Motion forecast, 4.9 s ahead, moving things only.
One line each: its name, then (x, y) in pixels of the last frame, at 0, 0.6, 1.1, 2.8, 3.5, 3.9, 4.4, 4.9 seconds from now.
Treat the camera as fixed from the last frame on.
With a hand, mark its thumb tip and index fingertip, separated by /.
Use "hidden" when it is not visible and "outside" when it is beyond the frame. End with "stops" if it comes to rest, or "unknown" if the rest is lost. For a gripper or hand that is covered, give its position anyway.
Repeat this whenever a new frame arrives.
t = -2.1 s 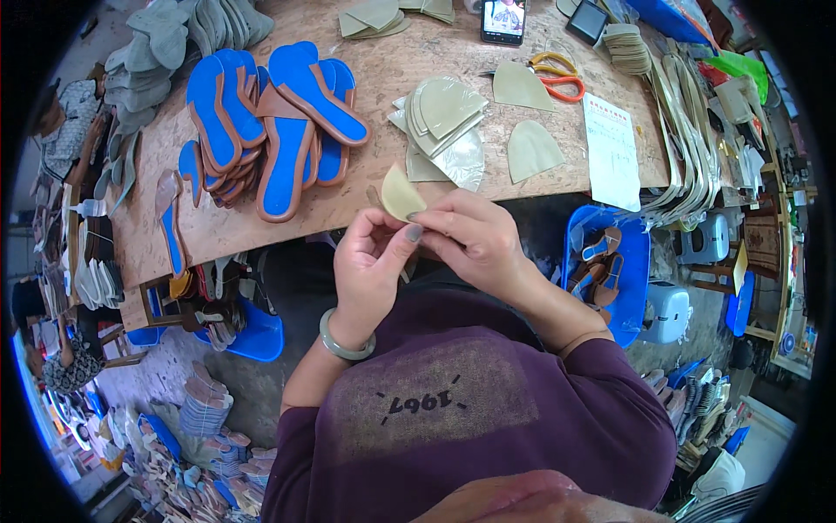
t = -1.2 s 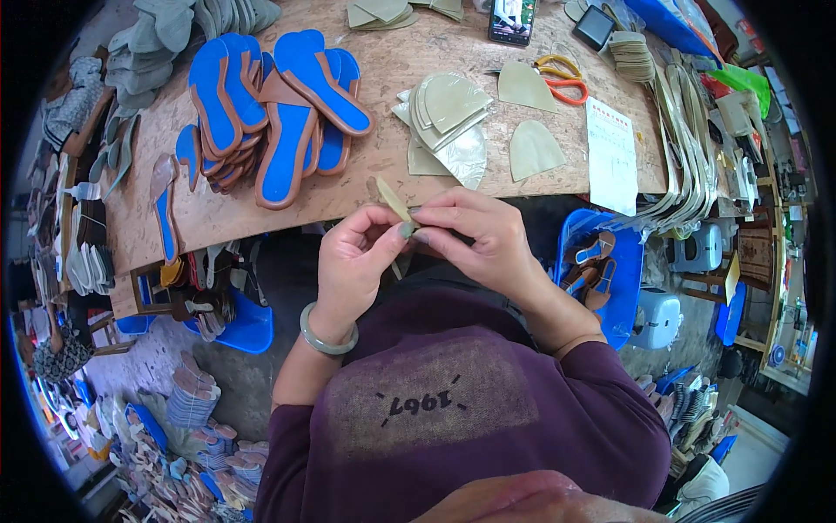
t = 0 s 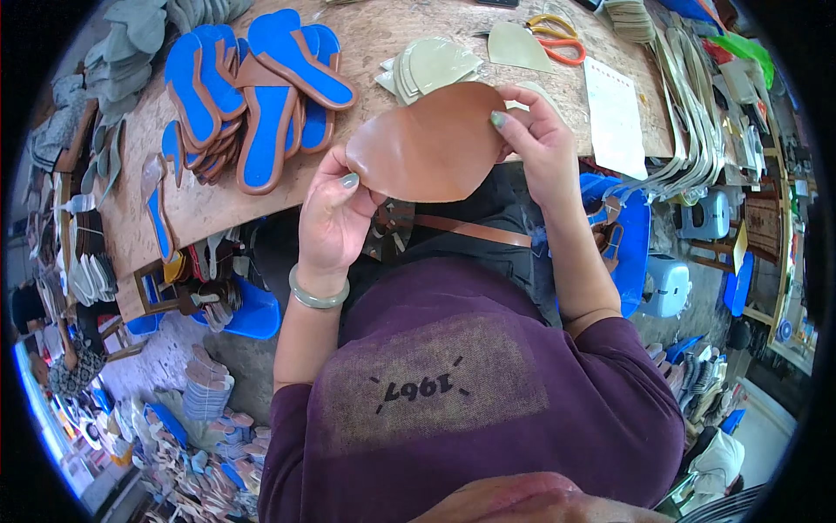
brown leather piece with beige backing: (460, 131) (560, 121) (557, 112) (534, 114) stops
brown leather piece with beige backing: (395, 157) (374, 175) (380, 219) (515, 49) stops
brown leather piece with beige backing: (440, 61) (440, 61) (440, 61) (434, 61) (388, 153) (389, 162) (391, 167) (390, 185)
brown leather piece with beige backing: hidden hidden hidden (433, 65) (389, 154) (390, 162) (392, 168) (389, 185)
left hand: (348, 176)/(360, 158) (335, 191)/(363, 162) (342, 218)/(370, 204) (390, 144)/(403, 128) (376, 170)/(387, 157) (381, 182)/(390, 172) (387, 181)/(391, 165) (366, 172)/(376, 160)
right hand: (503, 117)/(495, 93) (589, 120)/(583, 106) (561, 87)/(546, 76) (448, 96)/(439, 82) (414, 148)/(400, 153) (415, 155)/(402, 161) (418, 152)/(405, 158) (402, 181)/(395, 181)

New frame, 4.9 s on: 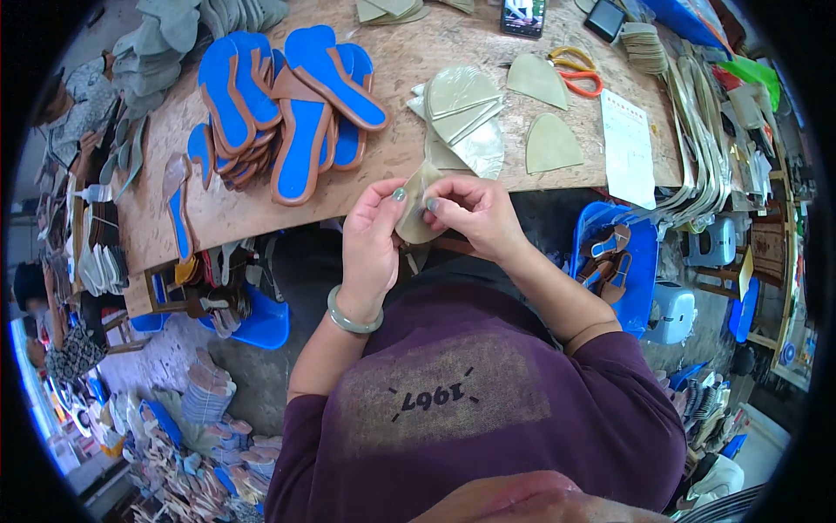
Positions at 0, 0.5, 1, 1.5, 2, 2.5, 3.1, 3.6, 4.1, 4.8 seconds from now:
brown leather piece with beige backing: (419, 207) (426, 224) (416, 234) (406, 188) (432, 174) (420, 169) (426, 180) (429, 199) (422, 199) (336, 162)
brown leather piece with beige backing: (417, 207) (422, 222) (412, 232) (400, 189) (425, 175) (414, 170) (421, 181) (423, 201) (419, 202) (334, 164)
clear plastic film: (427, 209) (429, 230) (548, 248) hidden hidden hidden hidden hidden hidden hidden
clear plastic film: hidden hidden hidden hidden hidden hidden hidden (426, 224) (420, 228) (535, 220)
left hand: (396, 193)/(406, 182) (396, 210)/(399, 187) (387, 227)/(387, 216) (386, 221)/(383, 194) (407, 229)/(407, 184) (408, 220)/(406, 174) (413, 223)/(410, 178) (405, 211)/(413, 194) (414, 222)/(413, 196) (303, 176)/(312, 164)
right hand: (429, 203)/(423, 203) (443, 220)/(451, 233) (528, 227)/(541, 218) (431, 216)/(432, 201) (421, 209)/(421, 199) (425, 206)/(421, 201) (426, 208)/(424, 202) (432, 226)/(429, 223) (420, 235)/(432, 224) (550, 222)/(561, 230)

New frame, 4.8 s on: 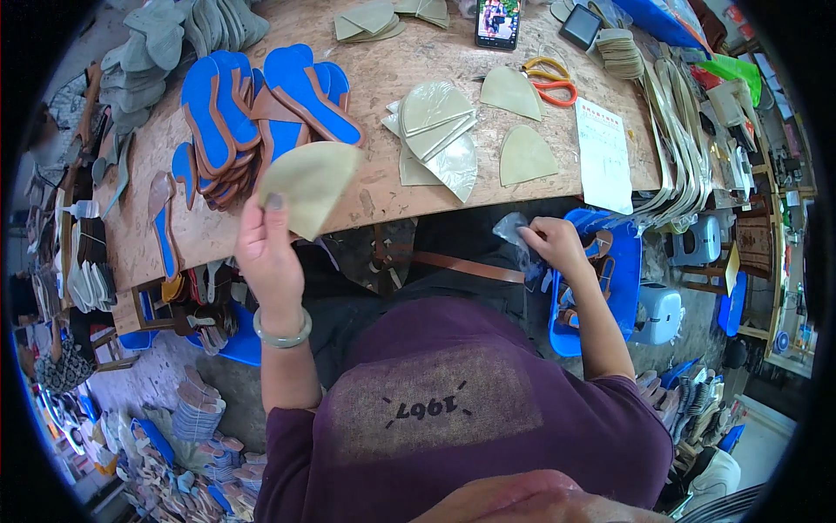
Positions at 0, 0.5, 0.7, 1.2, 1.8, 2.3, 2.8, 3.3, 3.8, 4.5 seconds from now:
brown leather piece with beige backing: (311, 183) (390, 219) (378, 222) (384, 209) (382, 204) (421, 207) (420, 206) (410, 176) (429, 177) (433, 173)
brown leather piece with beige backing: (310, 184) (388, 219) (376, 222) (381, 208) (378, 204) (419, 207) (418, 207) (407, 178) (427, 179) (431, 174)
left hand: (280, 198)/(289, 186) (385, 232)/(375, 223) (383, 234)/(379, 222) (399, 235)/(390, 229) (394, 233)/(385, 227) (396, 239)/(397, 227) (390, 240)/(394, 221) (395, 230)/(388, 208) (415, 223)/(410, 202) (418, 224)/(413, 201)
right hand: (526, 232)/(539, 239) (392, 278)/(402, 239) (398, 251)/(403, 223) (410, 242)/(404, 222) (410, 243)/(403, 230) (409, 240)/(407, 238) (416, 231)/(410, 226) (413, 196)/(407, 199) (432, 194)/(429, 199) (433, 194)/(429, 198)

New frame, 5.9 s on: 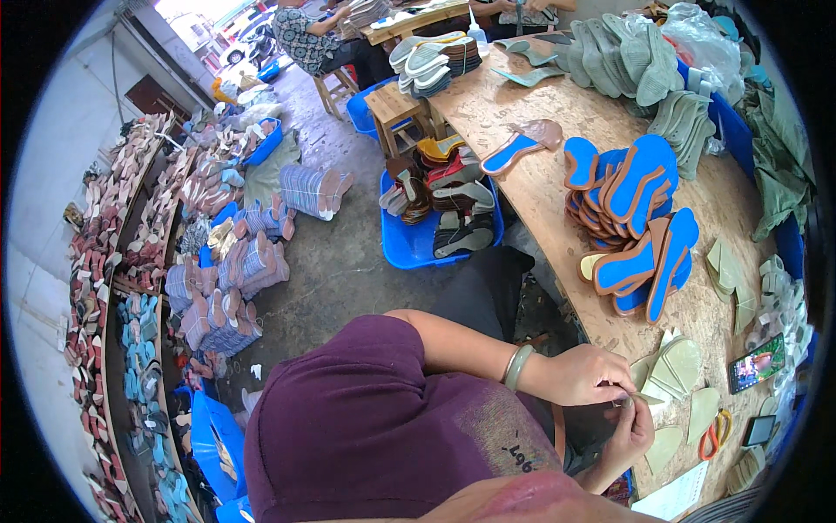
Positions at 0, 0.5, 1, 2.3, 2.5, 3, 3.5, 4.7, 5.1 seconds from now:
brown leather piece with beige backing: (644, 397) (631, 390) (632, 377) (617, 386) (611, 390) (615, 367) (617, 359) (645, 384) (658, 394)
brown leather piece with beige backing: (643, 396) (631, 389) (631, 376) (617, 387) (611, 391) (616, 367) (618, 359) (608, 335) (617, 334)
left hand: (617, 399)/(626, 391) (620, 378)/(623, 371) (612, 403)/(626, 387) (619, 372)/(623, 370) (616, 371)/(617, 374) (610, 373)/(611, 374) (609, 371)/(610, 371) (614, 333)/(631, 331) (615, 326)/(644, 336)
right hand: (628, 400)/(624, 396) (641, 398)/(649, 390) (639, 395)/(643, 392) (622, 382)/(632, 373) (616, 383)/(624, 373) (608, 388)/(626, 368) (614, 387)/(635, 367) (657, 408)/(672, 394) (684, 437)/(689, 429)

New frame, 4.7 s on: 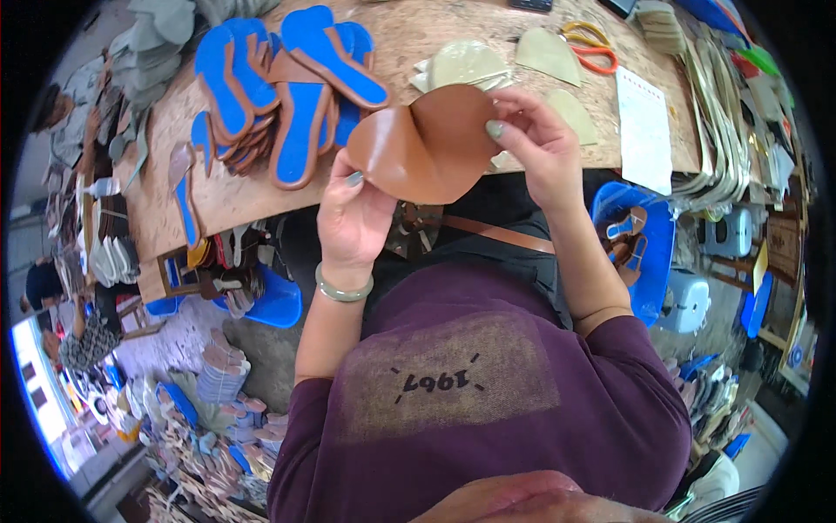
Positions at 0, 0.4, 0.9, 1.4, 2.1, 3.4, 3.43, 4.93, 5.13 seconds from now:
brown leather piece with beige backing: (457, 133) (478, 122) (468, 157) (582, 68) (566, 118) (576, 116) stops
brown leather piece with beige backing: (389, 154) (404, 138) (413, 122) (402, 123) (461, 158) (568, 44) stops
beige film-covered pair of leather pieces: (468, 63) (468, 63) (468, 63) (468, 63) (468, 63) (465, 64) (465, 64) (451, 143) (436, 152)
left hand: (356, 176)/(366, 147) (348, 172)/(386, 125) (338, 145)/(376, 97) (331, 165)/(365, 108) (395, 189)/(424, 149) (450, 161)/(460, 142) (449, 161)/(459, 141) (425, 188)/(433, 155) (410, 180)/(416, 165)
right hand: (496, 128)/(486, 101) (562, 99)/(554, 90) (480, 170)/(459, 104) (589, 76)/(587, 53) (588, 116)/(569, 87) (468, 55)/(470, 22) (468, 54)/(468, 24) (448, 163)/(438, 168) (433, 187)/(431, 180)

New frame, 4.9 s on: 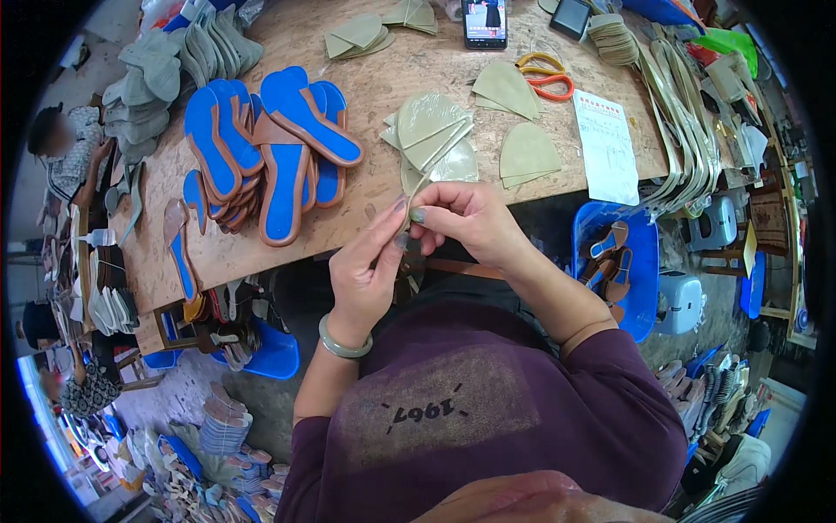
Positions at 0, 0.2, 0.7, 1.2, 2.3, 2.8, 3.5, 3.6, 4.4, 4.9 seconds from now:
beige film-covered pair of leather pieces: (417, 194) (405, 203) (395, 220) (418, 246) (404, 223) (424, 212) (392, 200) (397, 201) (415, 250) (426, 261)
clear plastic film: hidden hidden (413, 236) (438, 268) hidden hidden hidden hidden hidden hidden
clear plastic film: hidden hidden hidden hidden hidden hidden hidden hidden (416, 250) (427, 265)
left hand: (399, 236)/(402, 206) (384, 231)/(389, 216) (382, 234)/(389, 204) (394, 244)/(400, 225) (393, 249)/(390, 214) (411, 257)/(415, 211) (396, 245)/(403, 203) (399, 244)/(404, 202) (393, 239)/(407, 218) (408, 250)/(411, 229)
right hand: (416, 212)/(409, 217) (406, 235)/(404, 228) (423, 237)/(416, 237) (438, 263)/(461, 255) (403, 256)/(409, 238) (423, 236)/(423, 230) (415, 231)/(410, 227) (416, 232)/(412, 229) (435, 261)/(433, 255) (442, 265)/(455, 259)

